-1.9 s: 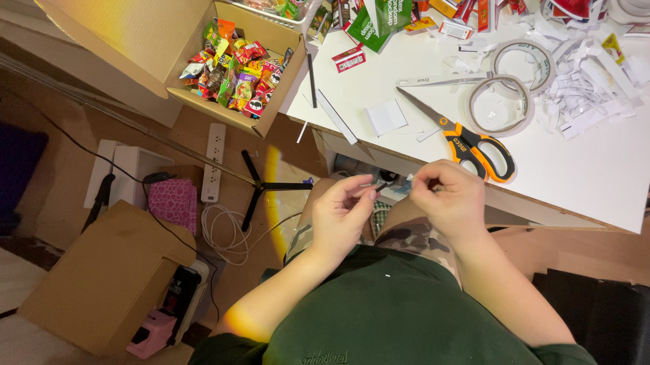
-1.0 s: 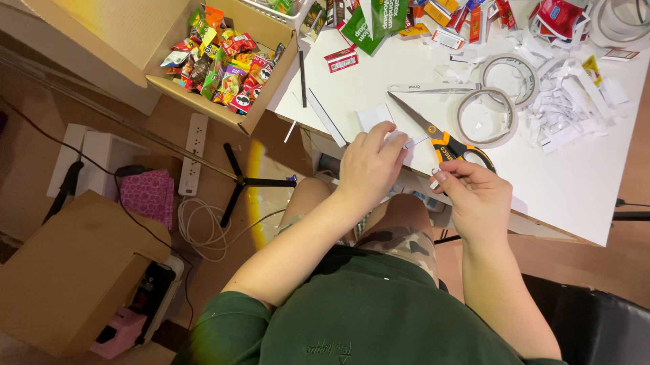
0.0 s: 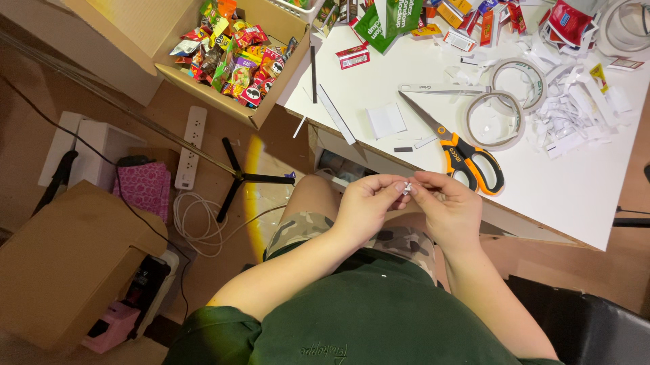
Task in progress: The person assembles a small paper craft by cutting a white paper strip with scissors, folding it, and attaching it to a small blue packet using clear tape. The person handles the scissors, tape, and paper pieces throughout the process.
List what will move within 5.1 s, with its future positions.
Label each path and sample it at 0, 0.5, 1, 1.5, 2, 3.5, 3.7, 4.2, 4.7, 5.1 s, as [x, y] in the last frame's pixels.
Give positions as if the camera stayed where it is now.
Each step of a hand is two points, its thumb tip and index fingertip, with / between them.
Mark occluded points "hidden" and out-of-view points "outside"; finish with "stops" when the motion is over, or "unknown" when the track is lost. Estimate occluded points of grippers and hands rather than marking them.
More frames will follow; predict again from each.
short black strip: [403, 149] [403, 149] [403, 149] [403, 149] [403, 149] [403, 149] [403, 149] [403, 149] [400, 150] [396, 166]
short black strip with white side: [425, 142] [425, 142] [425, 142] [425, 142] [425, 142] hidden [409, 167] [404, 188] [391, 172] [385, 172]
white tape backing scrap: [407, 188] [407, 185] [464, 159] [520, 133] [525, 128] hidden hidden hidden hidden hidden
left hand: [405, 184]/[407, 181] [399, 184]/[397, 181] [408, 187]/[412, 188] [385, 182]/[391, 180] [381, 183]/[386, 180] [378, 186]/[382, 181] [383, 187]/[388, 182] [393, 191]/[393, 191] [378, 176]/[380, 176] [373, 177]/[374, 177]
right hand: [410, 189]/[416, 176] [402, 193]/[409, 176] [459, 163]/[453, 163] [533, 141]/[529, 131] [528, 139]/[530, 136] [412, 163]/[422, 145] [412, 164]/[416, 164] [405, 186]/[406, 173] [412, 157]/[412, 148] [407, 163]/[405, 161]

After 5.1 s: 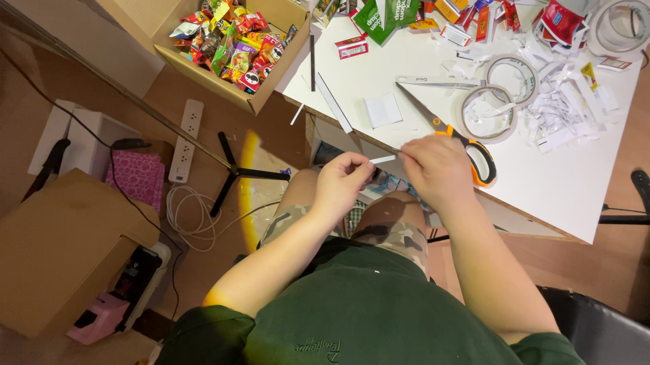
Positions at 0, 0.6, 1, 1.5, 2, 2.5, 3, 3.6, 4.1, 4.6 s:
orange and black scissors: [447, 131] [447, 131] [447, 131] [447, 131] [451, 135] [410, 174] [407, 176] [409, 177] [458, 149] [454, 138]
short black strip: [394, 153] [387, 176] [390, 178] [394, 176] [384, 162] [388, 133] [395, 135] [400, 135] [400, 137] [391, 152]
short black strip with white side: [383, 159] [390, 165] [396, 170] [404, 176] [393, 160] hidden hidden hidden [411, 152] [418, 151]
left hand: [370, 165]/[372, 166] [379, 176]/[381, 171] [383, 178]/[382, 171] [383, 174]/[380, 170] [374, 162]/[371, 159] [377, 134]/[375, 134] [383, 136]/[382, 136] [388, 136]/[387, 135] [390, 139]/[388, 138] [382, 155]/[384, 152]
right hand: [405, 152]/[402, 150] [397, 178]/[391, 173] [398, 181]/[393, 175] [404, 181]/[407, 161] [460, 169]/[467, 138] [418, 208]/[404, 183] [408, 217]/[399, 182] [407, 213]/[401, 183] [458, 184]/[473, 158] [469, 153]/[463, 130]

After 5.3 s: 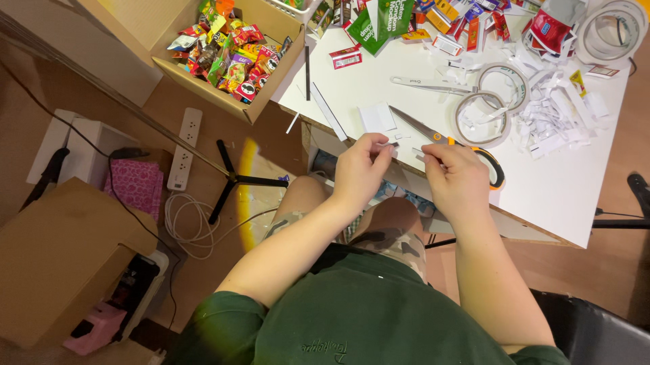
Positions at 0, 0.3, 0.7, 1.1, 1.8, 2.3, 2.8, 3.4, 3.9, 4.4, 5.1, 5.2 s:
short black strip with white side: [420, 157] [424, 165] [399, 170] [395, 182] [391, 194] [391, 192] [389, 186] [387, 178] [386, 189] [381, 188] stops
thin curled tape backing scrap: hidden hidden hidden hidden hidden hidden hidden [408, 172] [392, 175] [383, 174] stops
left hand: [389, 148]/[384, 140] [394, 151]/[395, 148] [390, 171]/[393, 167] [388, 185]/[395, 181] [385, 192]/[389, 193] [385, 190]/[388, 191] [388, 189]/[389, 188] [375, 178]/[380, 179] [382, 186]/[387, 184] [376, 186]/[382, 183] stops
right hand: [428, 156]/[424, 148] [428, 163]/[426, 156] [404, 174]/[404, 169] [398, 185]/[399, 181] [397, 193]/[394, 194] [395, 192]/[394, 192] [393, 186]/[393, 189] [414, 177]/[411, 182] [390, 185]/[391, 185] [384, 188]/[386, 186] stops

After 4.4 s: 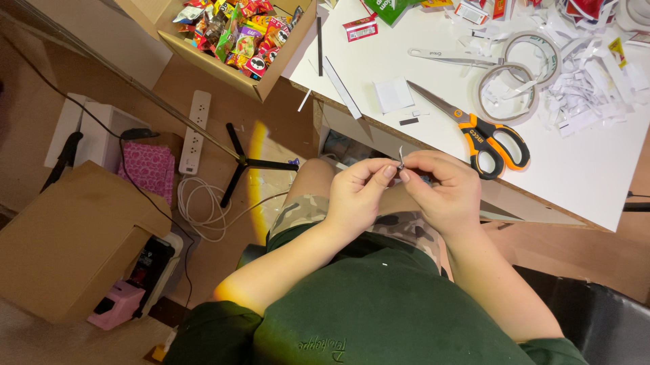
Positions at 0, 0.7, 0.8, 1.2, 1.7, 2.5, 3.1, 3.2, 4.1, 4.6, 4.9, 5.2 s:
short black strip with white side: [398, 168] [396, 168] [397, 168] [400, 173] [395, 167] [406, 177] [401, 174] [403, 176] [396, 168] [393, 164] stops
thin curled tape backing scrap: [401, 154] [400, 153] [401, 152] [407, 157] [416, 160] [410, 159] [410, 167] [408, 164] hidden hidden hidden hidden
left hand: [394, 166]/[400, 164] [390, 162]/[398, 160] [394, 161]/[401, 159] [395, 166]/[401, 166] [383, 162]/[386, 169] [397, 174]/[398, 181] [387, 168]/[390, 174] [393, 172]/[394, 177] [378, 169]/[380, 173] [382, 162]/[388, 161] [374, 159]/[379, 160] [377, 158]/[382, 160]
right hand: [402, 169]/[404, 167] [402, 169]/[404, 165] [402, 167]/[406, 166] [406, 166]/[411, 170] [424, 162]/[425, 162] [414, 168]/[415, 172] [413, 169]/[411, 171] [410, 167]/[411, 166] [558, 126]/[544, 119] [555, 111]/[550, 114] [541, 111]/[544, 109] [462, 138]/[462, 128]

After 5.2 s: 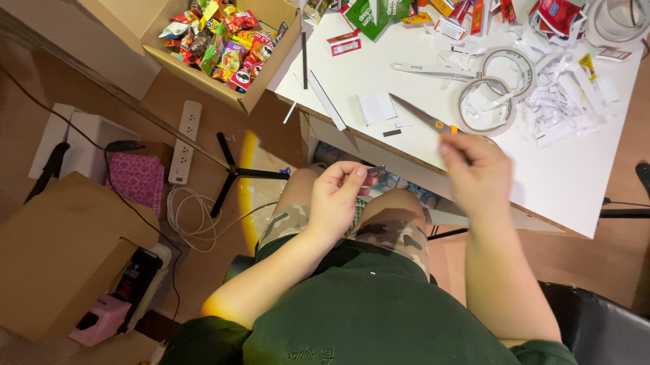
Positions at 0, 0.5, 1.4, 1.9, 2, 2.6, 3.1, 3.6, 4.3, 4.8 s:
thin white tape roll: [485, 105] [485, 105] [480, 98] [492, 92] [516, 85] [516, 130] [476, 173] [473, 142] [454, 154] [466, 156]
short black strip with white side: [376, 169] [385, 171] [409, 143] [409, 143] [409, 143] [409, 143] [409, 143] [409, 143] [402, 153] [404, 157]
left hand: [363, 168]/[367, 170] [380, 172]/[378, 170] [356, 165]/[359, 162] [356, 168]/[360, 164] [361, 168]/[365, 164] [426, 170]/[431, 163] [417, 174]/[415, 176] [379, 163]/[382, 165] [397, 153]/[401, 154] [397, 155]/[405, 154]
right hand: [444, 148]/[444, 138] [393, 169]/[397, 163] [450, 115]/[455, 118] [482, 102]/[482, 104] [538, 89]/[532, 88] [509, 136]/[516, 138] [429, 169]/[440, 161] [418, 148]/[430, 137] [405, 152]/[418, 143] [408, 155]/[429, 148]

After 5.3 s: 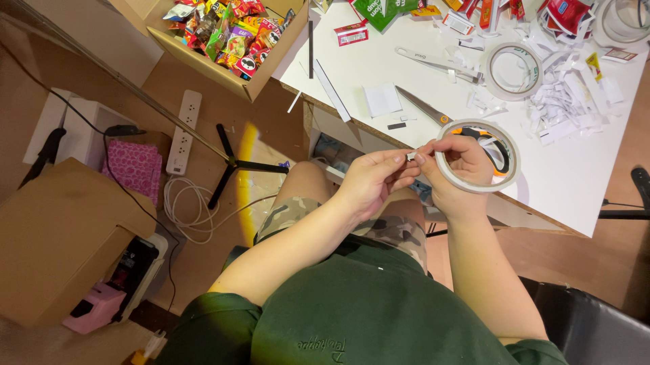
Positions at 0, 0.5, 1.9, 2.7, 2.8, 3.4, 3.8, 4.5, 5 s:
thin white tape roll: [477, 156] [475, 158] [475, 182] [481, 186] [483, 186] [474, 170] [472, 167] [471, 170] [476, 186]
short black strip with white side: [410, 157] [408, 161] [412, 162] [417, 154] [418, 154] [408, 164] [416, 169] [400, 171] [406, 175]
left hand: [403, 156]/[411, 152] [403, 160]/[410, 157] [407, 163]/[411, 158] [405, 160]/[406, 154] [405, 160]/[408, 153] [405, 165]/[404, 157] [406, 169]/[414, 167] [398, 175]/[400, 171] [401, 171]/[405, 174]
right hand: [415, 154]/[437, 147] [409, 159]/[429, 154] [413, 159]/[425, 161] [425, 154]/[441, 162] [423, 154]/[443, 160] [416, 159]/[438, 157] [424, 160]/[446, 159] [404, 172]/[425, 164] [405, 176]/[426, 182]

